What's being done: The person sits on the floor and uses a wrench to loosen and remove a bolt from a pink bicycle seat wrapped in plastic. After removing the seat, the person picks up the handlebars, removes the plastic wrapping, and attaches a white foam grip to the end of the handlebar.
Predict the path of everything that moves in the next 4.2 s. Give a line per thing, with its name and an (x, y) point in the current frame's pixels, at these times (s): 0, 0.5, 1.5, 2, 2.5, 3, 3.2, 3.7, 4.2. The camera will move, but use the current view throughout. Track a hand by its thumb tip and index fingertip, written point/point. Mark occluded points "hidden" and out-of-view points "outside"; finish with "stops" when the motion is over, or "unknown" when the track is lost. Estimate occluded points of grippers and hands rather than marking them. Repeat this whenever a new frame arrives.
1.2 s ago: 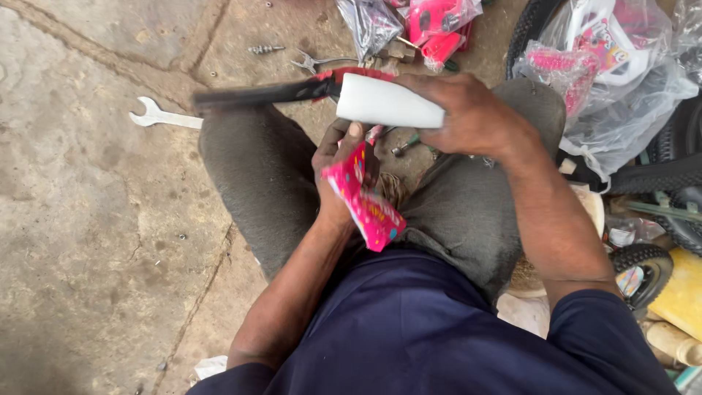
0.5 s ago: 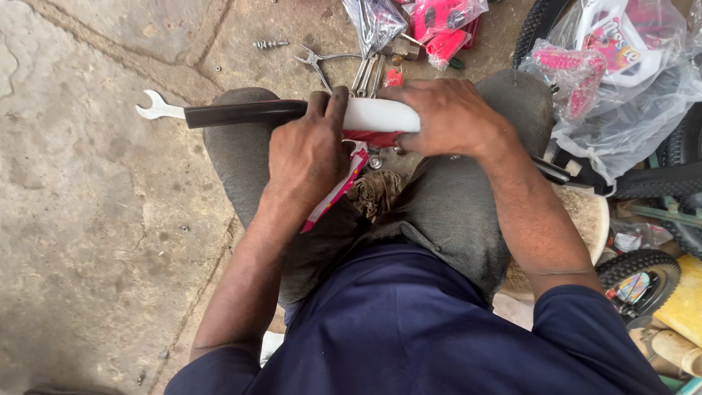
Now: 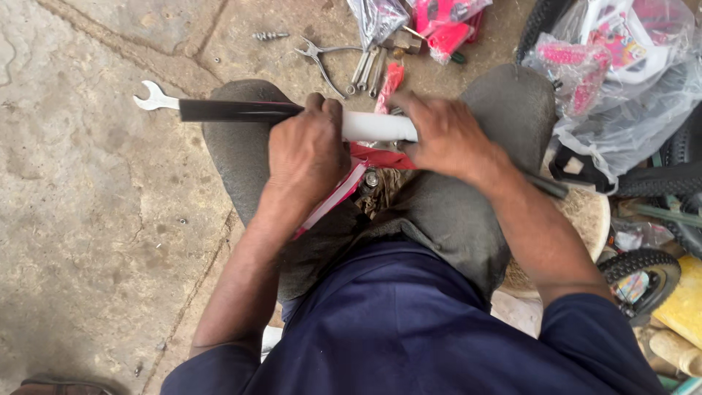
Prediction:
white foam pad: (380, 126) (382, 109) (364, 121) (362, 118) (362, 117) (359, 110) (357, 113) (357, 96) (362, 102)
black handlebar with red trim: (371, 125) (362, 122) (365, 124) (364, 123) (366, 125) (362, 129) (362, 130) (359, 127) (356, 131)
pink patterned pad cover: (335, 197) (342, 193) (360, 191) (366, 189) (369, 192) (366, 202) (369, 201) (371, 218) (337, 208)
left hand: (338, 135)/(329, 111) (354, 125)/(334, 93) (365, 158)/(367, 132) (367, 169)/(360, 135) (362, 165)/(361, 135) (366, 167)/(353, 129) (371, 176)/(371, 138) (373, 174)/(366, 149) (331, 149)/(312, 109)
right hand: (405, 139)/(391, 100) (418, 137)/(396, 94) (387, 101)/(391, 101) (383, 114)/(380, 102) (380, 112)/(378, 103) (384, 114)/(383, 104) (382, 116)/(380, 103) (383, 103)/(379, 81) (391, 102)/(378, 92)

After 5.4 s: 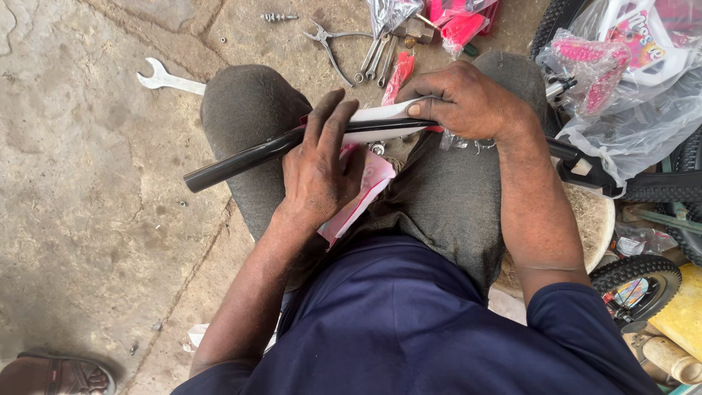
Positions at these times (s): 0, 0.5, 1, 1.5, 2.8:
white foam pad: (382, 120) (384, 134) (382, 127) (389, 128) (387, 117)
pink patterned pad cover: (360, 195) (379, 192) (383, 198) (400, 200) (370, 170)
left hand: (359, 150)/(349, 100) (382, 172)/(382, 143) (399, 168)/(387, 128) (417, 171)/(393, 126) (359, 134)/(356, 106)
right hand: (408, 109)/(399, 98) (403, 115)/(385, 100) (402, 102)/(390, 90) (400, 103)/(394, 93) (398, 133)/(390, 99)

